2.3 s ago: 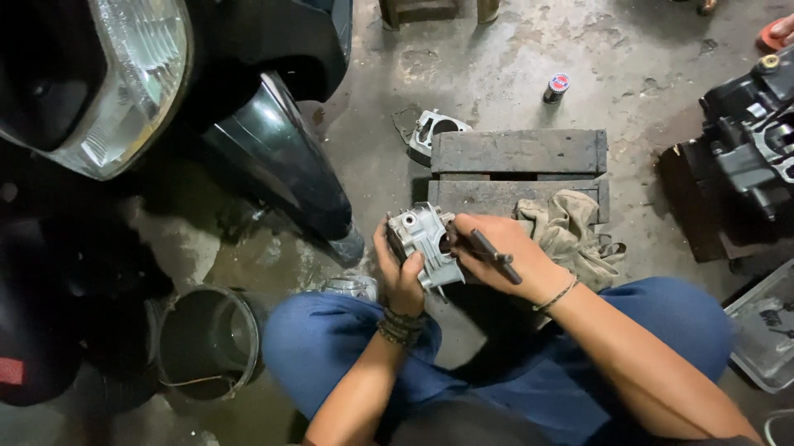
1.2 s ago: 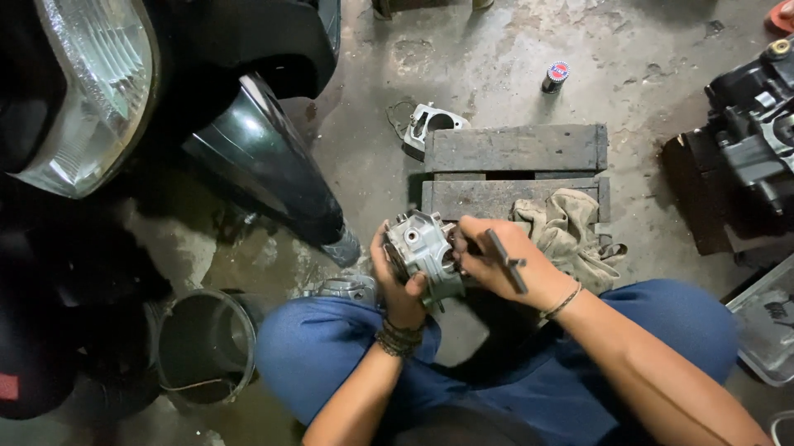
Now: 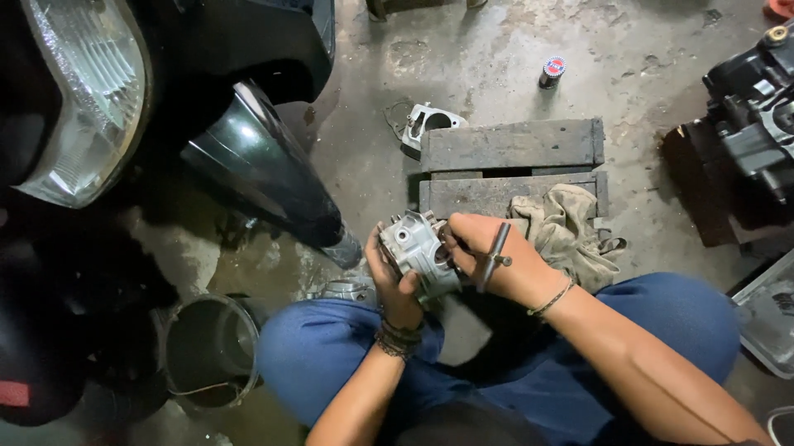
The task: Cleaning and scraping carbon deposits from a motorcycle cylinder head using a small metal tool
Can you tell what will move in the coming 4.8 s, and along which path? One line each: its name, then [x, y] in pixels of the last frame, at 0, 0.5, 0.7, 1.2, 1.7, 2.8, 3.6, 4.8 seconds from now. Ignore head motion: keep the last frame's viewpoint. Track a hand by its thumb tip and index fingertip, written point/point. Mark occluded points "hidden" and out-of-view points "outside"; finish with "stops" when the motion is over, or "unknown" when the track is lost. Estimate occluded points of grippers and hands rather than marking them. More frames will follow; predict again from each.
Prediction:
silver motorcycle cylinder head: [418, 254] [410, 254] [411, 255] [412, 256] [414, 254] [409, 248] [407, 242] [403, 250]
T-handled metal scraping tool: [485, 254] [477, 253] [481, 254] [476, 258] [481, 259] [474, 261] [467, 244] [506, 251]
left hand: [418, 276]/[377, 226] [415, 276]/[374, 226] [412, 278]/[374, 229] [419, 279]/[373, 226] [414, 277]/[372, 227] [407, 261]/[376, 225] [399, 239]/[371, 214] [381, 254]/[373, 213]
right hand: [454, 241]/[461, 247] [448, 243]/[457, 251] [450, 249]/[460, 255] [445, 247]/[455, 254] [449, 237]/[458, 249] [442, 242]/[446, 243] [437, 230]/[454, 244] [462, 244]/[480, 262]

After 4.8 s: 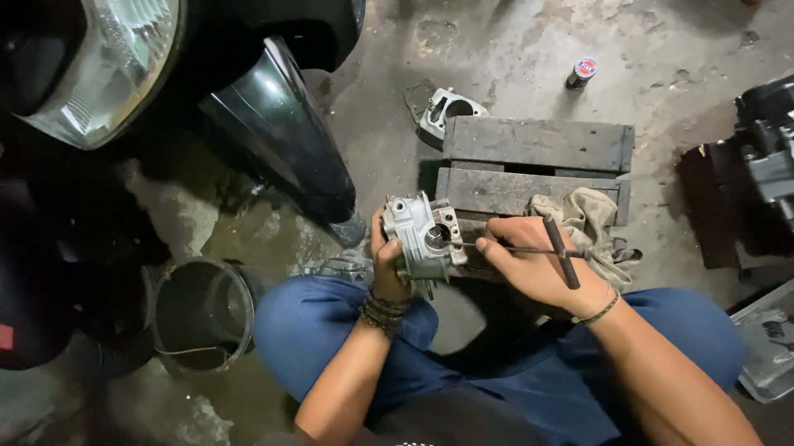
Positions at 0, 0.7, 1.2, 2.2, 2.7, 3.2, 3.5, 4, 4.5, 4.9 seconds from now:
silver motorcycle cylinder head: [422, 238] [436, 241] [433, 239] [441, 237] [435, 236] stops
T-handled metal scraping tool: [536, 250] [622, 177] [568, 184] [484, 256] [485, 252] [488, 250] [492, 253] [490, 250] [483, 256] [480, 259]
left hand: [400, 239]/[393, 196] [424, 255]/[398, 202] [420, 247]/[400, 200] [440, 253]/[401, 200] [432, 248]/[401, 201] [424, 246]/[398, 202] [421, 251]/[391, 205] stops
right hand: [490, 237]/[506, 259] [552, 179]/[568, 140] [554, 181]/[556, 201] [502, 255]/[494, 241] [492, 248]/[507, 250] [494, 250]/[502, 246] [496, 254]/[501, 246] [493, 246]/[500, 244] [491, 247]/[496, 248] [488, 255]/[495, 253]

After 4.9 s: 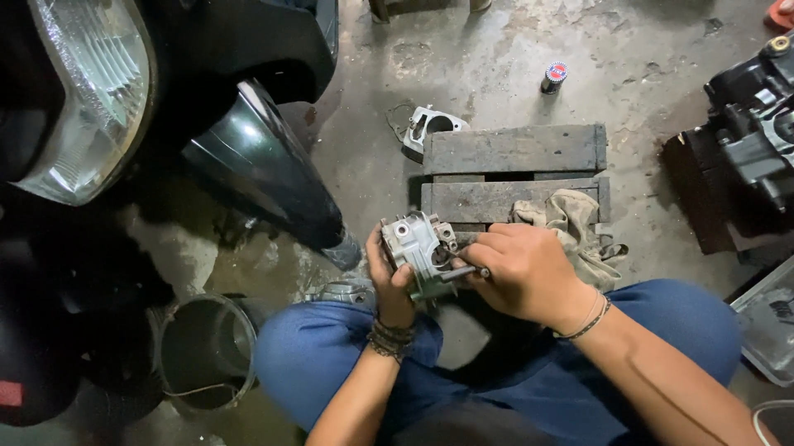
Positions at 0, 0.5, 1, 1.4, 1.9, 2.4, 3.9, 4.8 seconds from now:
T-handled metal scraping tool: [462, 270] [462, 272] [454, 268] [456, 261] [457, 253] [445, 264] [454, 256] [468, 259]
left hand: [414, 270]/[383, 225] [407, 262]/[381, 222] [393, 251]/[381, 220] [395, 252]/[378, 218] [391, 250]/[380, 221] [412, 248]/[381, 219] [414, 249]/[387, 210] [431, 274]/[394, 212]
right hand: [470, 266]/[475, 264] [459, 268]/[482, 266] [458, 260]/[468, 260] [459, 257]/[468, 256] [460, 250]/[468, 248] [447, 264]/[465, 263] [461, 251]/[466, 249] [468, 260]/[485, 261]

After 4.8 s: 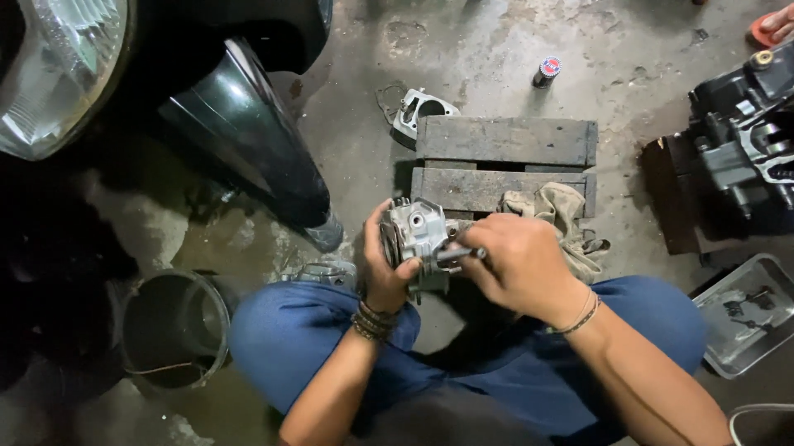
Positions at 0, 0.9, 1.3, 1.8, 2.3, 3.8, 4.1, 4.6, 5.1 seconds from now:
silver motorcycle cylinder head: [418, 243] [402, 238] [404, 240] [406, 241] [408, 240] [406, 235] [407, 239] [404, 235] [401, 236]
T-handled metal scraping tool: [459, 253] [446, 255] [454, 246] [450, 252] [454, 241] [443, 244] [438, 248] [438, 257] [439, 240]
left hand: [418, 266]/[382, 201] [389, 245]/[371, 200] [402, 260]/[372, 204] [405, 262]/[373, 206] [402, 255]/[372, 205] [395, 241]/[371, 204] [404, 248]/[375, 204] [396, 240]/[371, 205] [393, 240]/[368, 206]
right hand: [460, 254]/[476, 255] [451, 253]/[467, 257] [461, 244]/[471, 247] [451, 254]/[462, 251] [458, 241]/[466, 237] [447, 243]/[460, 244] [447, 244]/[457, 245] [450, 254]/[458, 255] [447, 239]/[454, 238]

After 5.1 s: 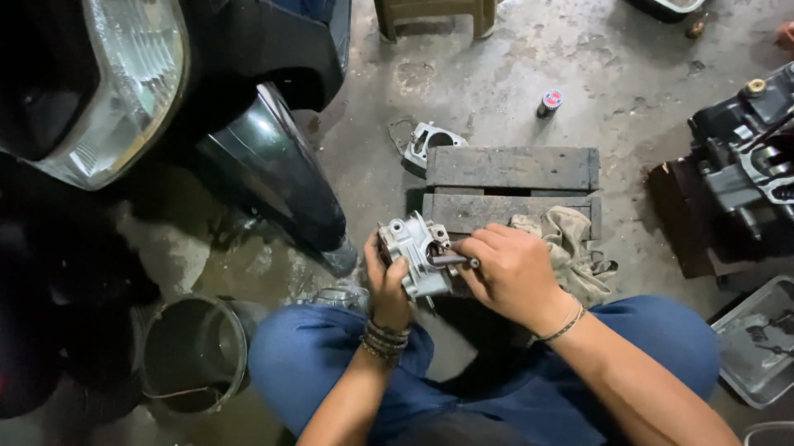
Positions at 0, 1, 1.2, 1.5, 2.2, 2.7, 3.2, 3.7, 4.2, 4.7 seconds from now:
T-handled metal scraping tool: [452, 259] [468, 273] [471, 266] [466, 273] [472, 263] [470, 266] [475, 265] [476, 265] [479, 257] [473, 263]
left hand: [408, 260]/[383, 228] [415, 270]/[403, 225] [416, 275]/[407, 224] [402, 267]/[391, 226] [390, 259]/[386, 226] [386, 257]/[380, 231] [389, 255]/[386, 228] [398, 266]/[387, 228] [402, 268]/[389, 236] [415, 268]/[394, 237]
right hand: [460, 258]/[466, 257] [471, 265]/[481, 267] [471, 258]/[475, 258] [467, 267]/[472, 265] [471, 260]/[474, 255] [468, 261]/[471, 258] [472, 265]/[473, 257] [472, 263]/[473, 255] [477, 255]/[477, 250] [475, 257]/[476, 254]

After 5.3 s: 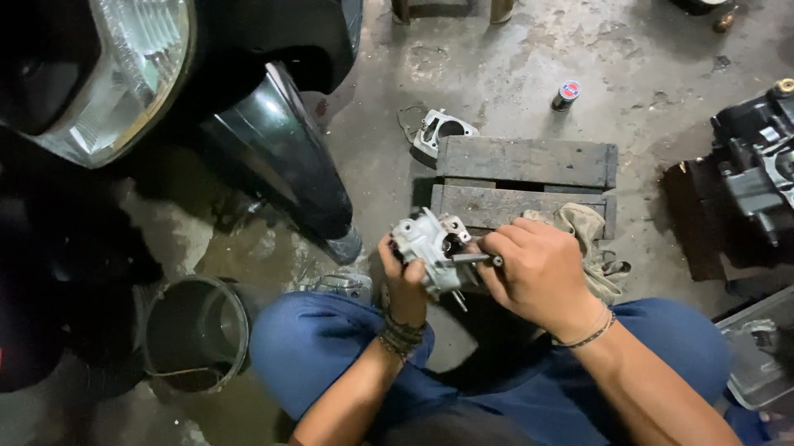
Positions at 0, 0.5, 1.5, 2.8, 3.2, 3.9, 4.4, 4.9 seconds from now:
T-handled metal scraping tool: [473, 258] [474, 262] [469, 272] [482, 249] [488, 247] [481, 265] [478, 259] [472, 251]
left hand: [425, 265]/[399, 233] [435, 265]/[403, 229] [431, 278]/[403, 227] [434, 266]/[404, 225] [435, 274]/[404, 224] [428, 289]/[403, 229] [442, 269]/[407, 227] [440, 254]/[406, 221]
right hand: [477, 252]/[490, 255] [481, 259]/[496, 259] [474, 271]/[488, 270] [492, 253]/[497, 252] [499, 254]/[500, 242] [489, 265]/[499, 262] [487, 258]/[501, 260] [480, 255]/[490, 254]

